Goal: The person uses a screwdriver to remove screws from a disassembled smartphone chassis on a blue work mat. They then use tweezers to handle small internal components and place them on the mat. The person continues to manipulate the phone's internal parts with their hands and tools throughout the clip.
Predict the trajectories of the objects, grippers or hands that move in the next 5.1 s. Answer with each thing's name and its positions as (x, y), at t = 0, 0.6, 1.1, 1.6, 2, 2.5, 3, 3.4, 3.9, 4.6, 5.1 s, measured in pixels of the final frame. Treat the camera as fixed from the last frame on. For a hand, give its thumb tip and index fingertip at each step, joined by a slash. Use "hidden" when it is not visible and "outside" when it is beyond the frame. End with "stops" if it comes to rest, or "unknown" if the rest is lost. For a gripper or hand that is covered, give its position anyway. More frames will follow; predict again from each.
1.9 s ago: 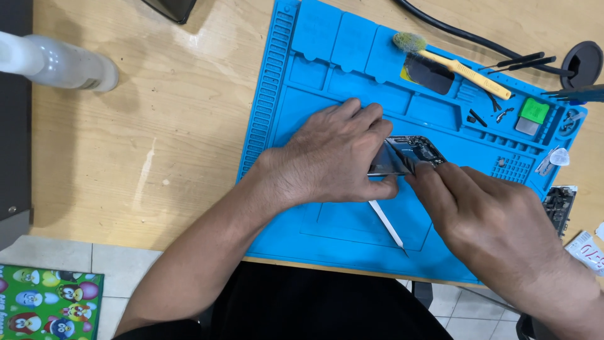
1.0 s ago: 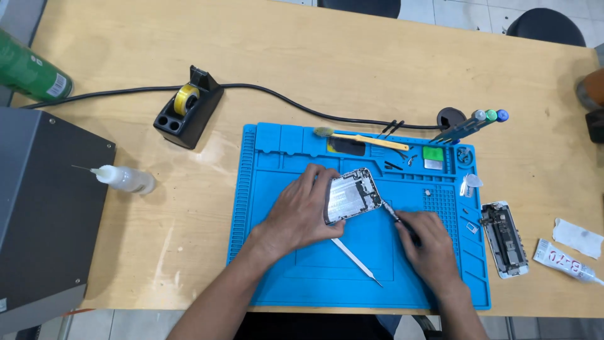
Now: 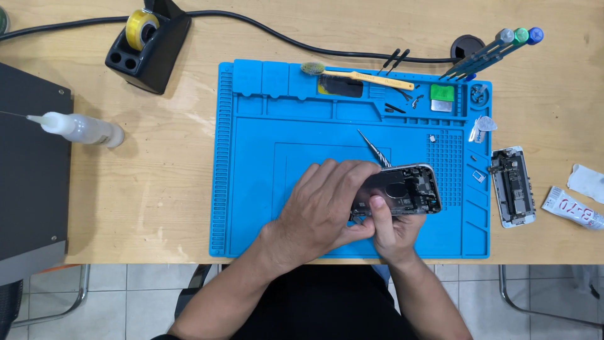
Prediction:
open smartphone chassis: (387, 192) (386, 191) (389, 195) (383, 201) (381, 198) (379, 196) (378, 195) (350, 198) (282, 145) (308, 165) (309, 169)
tiny metal phone button: (474, 158) (474, 158) (474, 158) (474, 158) (474, 158) (474, 158) (474, 158) (474, 158) (474, 158) (479, 161) (433, 173)
left hand: (372, 209)/(379, 163) (373, 209)/(387, 158) (367, 197)/(387, 172) (360, 190)/(381, 173) (356, 186)/(378, 171) (354, 183)/(373, 168) (350, 185)/(368, 167) (352, 200)/(363, 164) (270, 148)/(252, 120) (295, 174)/(286, 149) (302, 194)/(288, 153)
right hand: (377, 192)/(368, 195) (373, 193)/(366, 192) (375, 202)/(369, 198) (366, 205)/(359, 203) (365, 202)/(356, 205) (363, 201)/(353, 193) (359, 203)/(352, 194) (349, 210)/(343, 203) (492, 335)/(480, 296) (472, 166)/(481, 160) (399, 192)/(404, 186)

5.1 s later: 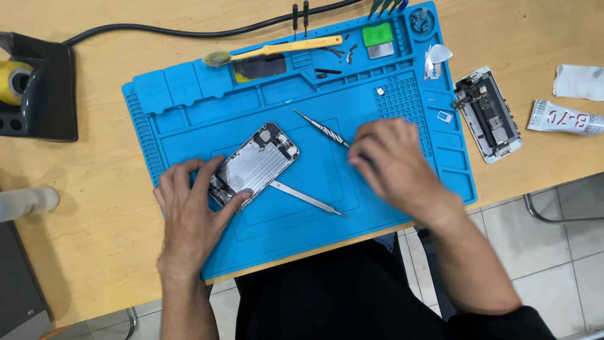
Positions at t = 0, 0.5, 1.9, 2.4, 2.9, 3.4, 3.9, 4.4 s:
tiny metal phone button: (381, 131) (317, 169) (245, 119) (275, 121) (278, 130) hidden hidden hidden
left hand: (248, 196)/(220, 158) (258, 177)/(250, 155) (259, 114)/(259, 111) (270, 121)/(273, 110) (274, 128)/(279, 123) (275, 136)/(283, 139) (268, 131)/(261, 131) (272, 124)/(277, 114)
right hand: (350, 163)/(353, 156) (439, 103)/(435, 92) (281, 89)/(294, 70) (291, 124)/(305, 112) (294, 129)/(295, 109) (289, 139)/(287, 143) (297, 123)/(294, 127) (299, 126)/(299, 128)

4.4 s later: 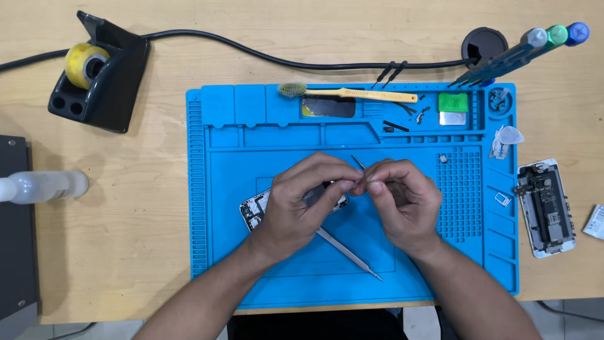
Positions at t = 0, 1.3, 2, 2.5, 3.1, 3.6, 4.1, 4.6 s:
left hand: (351, 177)/(363, 170) (355, 183)/(360, 176) (355, 183)/(359, 176) (356, 184)/(360, 175) (354, 184)/(358, 175) (352, 180)/(357, 173) (349, 180)/(359, 173) (333, 169)/(340, 162)
right hand: (370, 181)/(369, 182) (364, 182)/(363, 180) (363, 183)/(363, 181) (364, 183)/(362, 181) (361, 183)/(360, 182) (348, 188)/(351, 194) (372, 165)/(370, 166) (375, 193)/(390, 182)

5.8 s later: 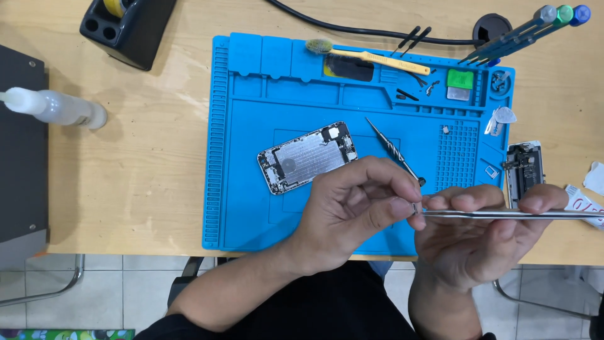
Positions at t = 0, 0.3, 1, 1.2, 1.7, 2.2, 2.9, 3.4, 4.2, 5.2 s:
metal tweezers: (519, 215) (515, 223) (514, 223) (506, 214) (512, 209) (512, 212) (505, 214) (492, 200) (496, 239) (503, 260)
tiny metal phone button: (415, 207) (413, 215) (414, 215) (414, 214) (419, 224) (420, 238) (414, 216) (399, 206) (393, 215) (401, 230)
left hand: (407, 207)/(415, 200) (404, 215)/(414, 205) (405, 216)/(411, 206) (405, 214)/(412, 206) (411, 226)/(414, 217) (408, 236)/(422, 228) (407, 220)/(418, 203) (391, 208)/(399, 197) (387, 223)/(394, 218) (392, 236)/(397, 227)
right hand: (507, 223)/(518, 211) (500, 225)/(513, 216) (495, 224)/(509, 217) (493, 218)/(502, 212) (491, 219)/(498, 206) (492, 222)/(500, 211) (489, 221)/(497, 213) (466, 204)/(479, 198) (400, 226)/(398, 215) (406, 233)/(405, 230)

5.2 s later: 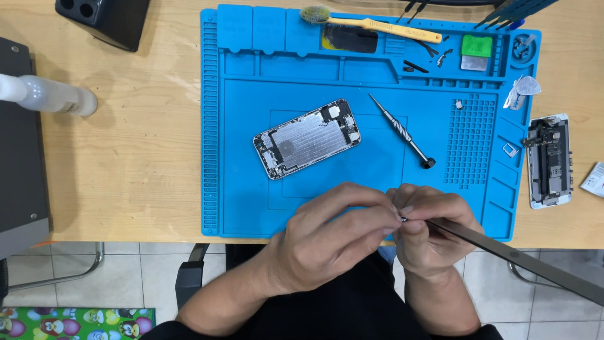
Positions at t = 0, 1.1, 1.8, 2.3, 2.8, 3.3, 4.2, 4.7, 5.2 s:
open smartphone chassis: (307, 139) (321, 164) (314, 162) (314, 165) (313, 165) (315, 164) (317, 165) stops
metal tweezers: (517, 257) (424, 154) (443, 197) (440, 202) (378, 174) (352, 160) (347, 178) (348, 178) (352, 178)
left hand: (392, 227)/(396, 216) (320, 164)/(322, 160) (269, 150)/(270, 147) (273, 149)/(281, 140) (276, 147)/(281, 143) (280, 147)/(284, 143) (287, 147)/(289, 144) (285, 155)/(288, 143) (290, 140)/(304, 136)
right hand: (409, 222)/(409, 218) (377, 164)/(380, 149) (401, 188)/(403, 184) (397, 192)/(399, 187) (338, 163)/(342, 158) (323, 154)/(321, 150) (318, 169)/(312, 168) (317, 168)/(311, 166) (317, 167)/(313, 164)

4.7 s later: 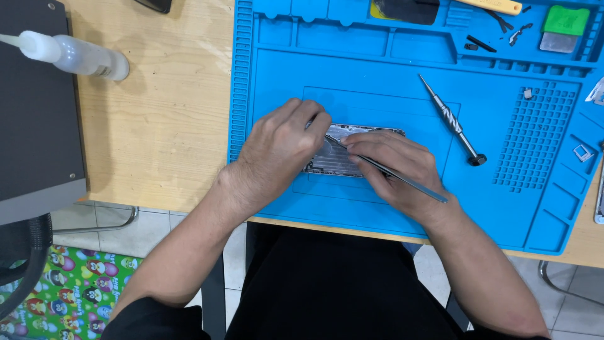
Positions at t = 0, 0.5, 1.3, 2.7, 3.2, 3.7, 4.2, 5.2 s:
silver precision screwdriver: (452, 121) (452, 121) (452, 121) (452, 121) (452, 121) (480, 137) (574, 188) (568, 181)
metal tweezers: (385, 169) (390, 169) (387, 167) (365, 58) (370, 63) stops
left hand: (316, 135)/(320, 122) (323, 120)/(339, 117) (315, 127)/(335, 113) (323, 138)/(331, 130) stops
right hand: (350, 154)/(344, 151) (351, 153)/(347, 149) (349, 147)/(344, 145) (371, 84)/(385, 72) (436, 139)/(446, 120) (494, 161)/(502, 143) (585, 205)/(586, 199) (580, 198)/(583, 192)

